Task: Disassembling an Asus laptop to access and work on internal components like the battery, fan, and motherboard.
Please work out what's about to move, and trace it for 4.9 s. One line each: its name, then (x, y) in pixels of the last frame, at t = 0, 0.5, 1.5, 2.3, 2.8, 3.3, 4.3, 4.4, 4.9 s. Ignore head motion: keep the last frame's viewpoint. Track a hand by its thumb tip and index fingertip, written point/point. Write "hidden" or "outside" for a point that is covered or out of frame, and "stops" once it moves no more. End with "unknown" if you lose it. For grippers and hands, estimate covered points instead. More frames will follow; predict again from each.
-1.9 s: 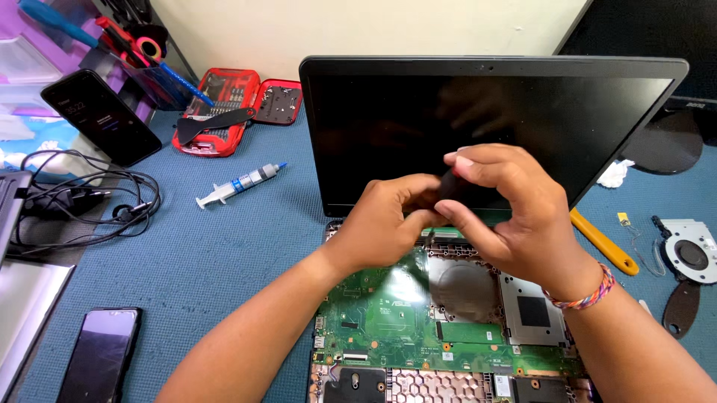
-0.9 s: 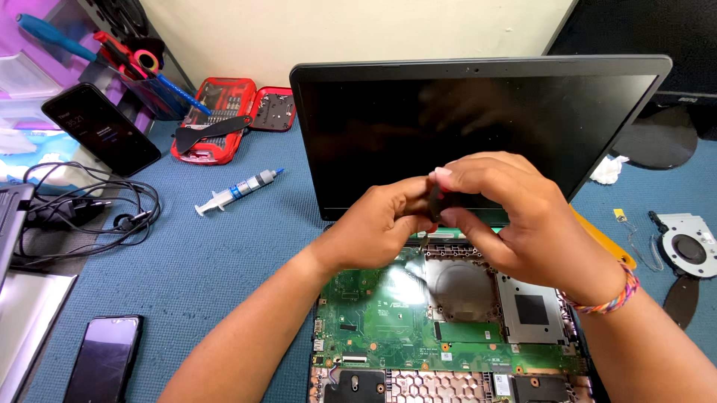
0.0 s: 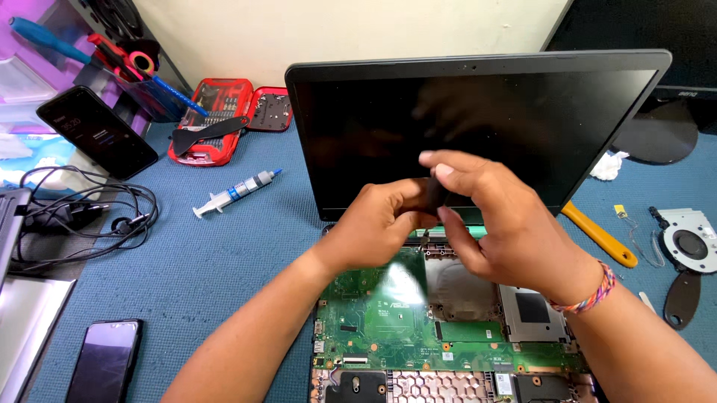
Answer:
red and black screwdriver: (435, 199) (448, 209) (552, 198) (563, 198) (560, 220) (706, 203) (659, 199) (663, 208) (685, 207)
left hand: (425, 216)/(437, 216) (442, 223)/(449, 222) (453, 224)/(449, 225) (427, 204)/(435, 186) (446, 227)/(444, 225) (426, 214)/(416, 204) (432, 207)/(409, 186) (432, 213)/(412, 192) (421, 210)/(396, 183)
right hand: (444, 211)/(440, 174) (426, 221)/(459, 188) (554, 195)/(552, 174) (590, 203)/(661, 173) (577, 235)/(690, 201) outside (694, 224)/outside (693, 230)/outside outside

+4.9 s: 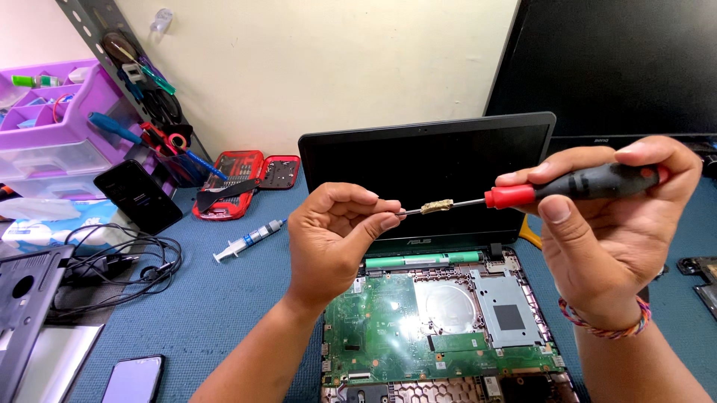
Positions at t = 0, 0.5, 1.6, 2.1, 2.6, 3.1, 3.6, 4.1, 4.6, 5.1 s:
red and black screwdriver: (533, 194) (526, 217) (530, 211) (436, 214) (343, 241) (324, 249) (329, 258) stops
left hand: (394, 219)/(375, 202) (397, 228)/(381, 211) (398, 229)/(382, 215) (309, 175)/(278, 146) (14, 202)/(131, 215) (7, 192)/(94, 204) (9, 196)/(87, 203) (19, 199)/(89, 202) (48, 214)/(91, 195) (42, 227)/(91, 191)
right hand: (553, 203)/(624, 164) (537, 228)/(621, 207) (546, 218)/(623, 192) (434, 215)/(484, 152) (341, 249)/(332, 204) (327, 232)/(310, 217) (313, 230)/(332, 227) (322, 241)/(308, 232) (330, 235)/(303, 220) (301, 243)/(306, 223)

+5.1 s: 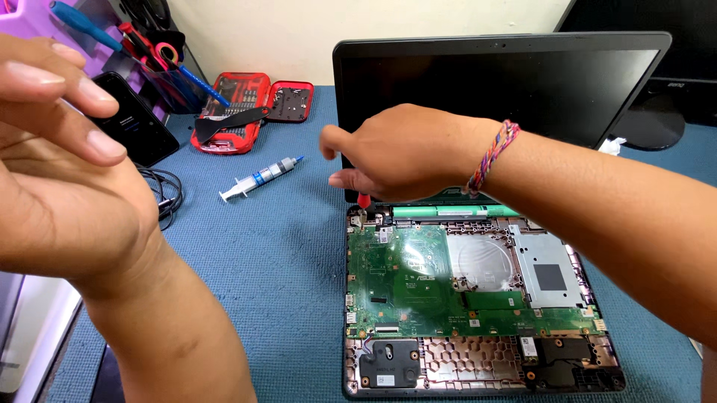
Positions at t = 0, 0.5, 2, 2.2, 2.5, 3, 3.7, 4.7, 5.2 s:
red and black screwdriver: (364, 198) (365, 201) hidden outside outside (702, 203) outside outside outside
left hand: outside/(56, 86) (4, 125)/(67, 88) (100, 107)/(154, 79) (211, 56)/(244, 102) (243, 96)/(250, 83) (270, 231)/(258, 210) (309, 166)/(302, 140) (327, 159)/(311, 126) (600, 308)/(609, 277)

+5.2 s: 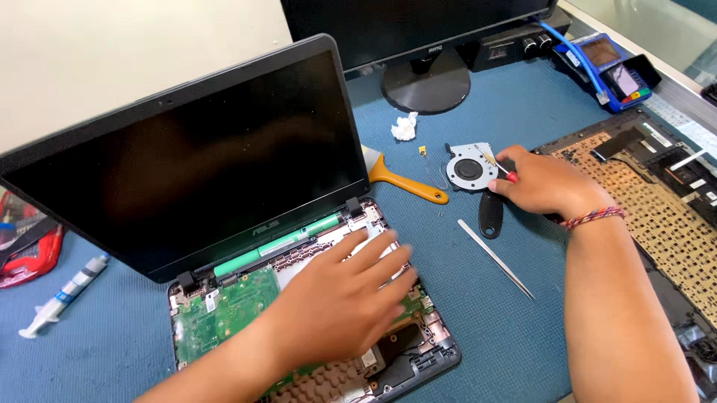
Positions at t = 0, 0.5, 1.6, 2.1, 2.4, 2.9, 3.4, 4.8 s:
red and black screwdriver: (511, 176) (507, 173) (520, 153) (513, 152) (538, 133) (520, 142) (492, 158) (331, 281)
silver laptop cooling fan with cable: (470, 168) (470, 168) (470, 168) (470, 168) (470, 168) (470, 168) (465, 172) (304, 310)
left hand: (403, 308)/(402, 273) (489, 215)/(479, 177) (457, 213)/(463, 156) (225, 317)/(212, 290) (67, 305)/(35, 291) (95, 295)/(82, 280) (100, 305)/(94, 292) (240, 313)/(241, 300)
right hand: (491, 185)/(500, 163) (494, 181)/(496, 168) (511, 161)/(502, 155) (491, 156)/(504, 171) (525, 135)/(521, 156) (481, 152)/(518, 129) (444, 184)/(489, 163) (337, 321)/(294, 292)

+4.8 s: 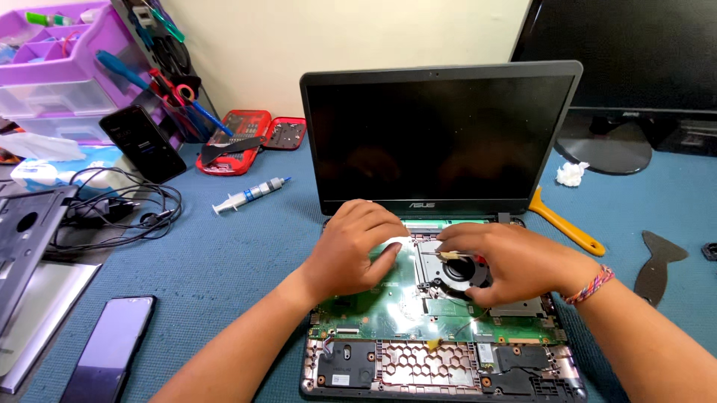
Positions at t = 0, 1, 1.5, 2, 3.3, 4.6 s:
red and black screwdriver: (479, 260) (484, 253) (475, 259) (507, 233) (637, 213) (692, 254)
silver laptop cooling fan with cable: (454, 269) (455, 263) (449, 267) (469, 245) (600, 232) (658, 251)
left hand: (400, 247)/(404, 238) (394, 279)/(415, 275) (404, 275)/(419, 262) (308, 205)/(301, 182) (304, 203)/(315, 185) (299, 202)/(309, 185)
right hand: (472, 296)/(439, 256) (472, 293)/(446, 256) (461, 298)/(429, 256) (488, 277)/(459, 228) (600, 254)/(615, 222) (629, 258)/(697, 263)

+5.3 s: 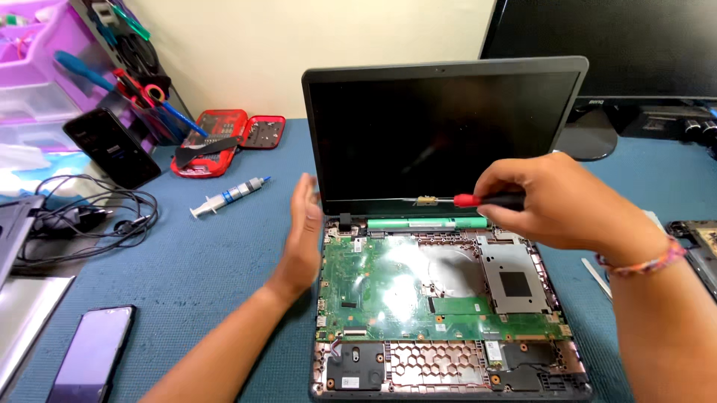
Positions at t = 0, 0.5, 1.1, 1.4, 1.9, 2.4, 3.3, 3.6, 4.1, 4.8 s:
red and black screwdriver: (476, 201) (449, 176) (431, 185) (427, 189) (429, 184) (429, 183) (433, 190) (431, 189) (424, 194) (423, 186)
left hand: (319, 213)/(305, 177) (444, 221)/(444, 215) (421, 213)/(419, 222) (420, 216)/(417, 217) (435, 204)/(428, 196) (431, 206)/(438, 180) (443, 212)/(430, 199) (433, 207)/(440, 199) (434, 215)/(435, 205) (429, 204)/(434, 186)
right hand: (487, 215)/(474, 205) (446, 169)/(460, 118) (429, 181)/(442, 139) (430, 189)/(428, 147) (429, 179)/(437, 167) (435, 167)/(427, 148) (427, 181)/(422, 177) (430, 169)/(423, 155) (435, 172)/(420, 159) (430, 176)/(421, 153)

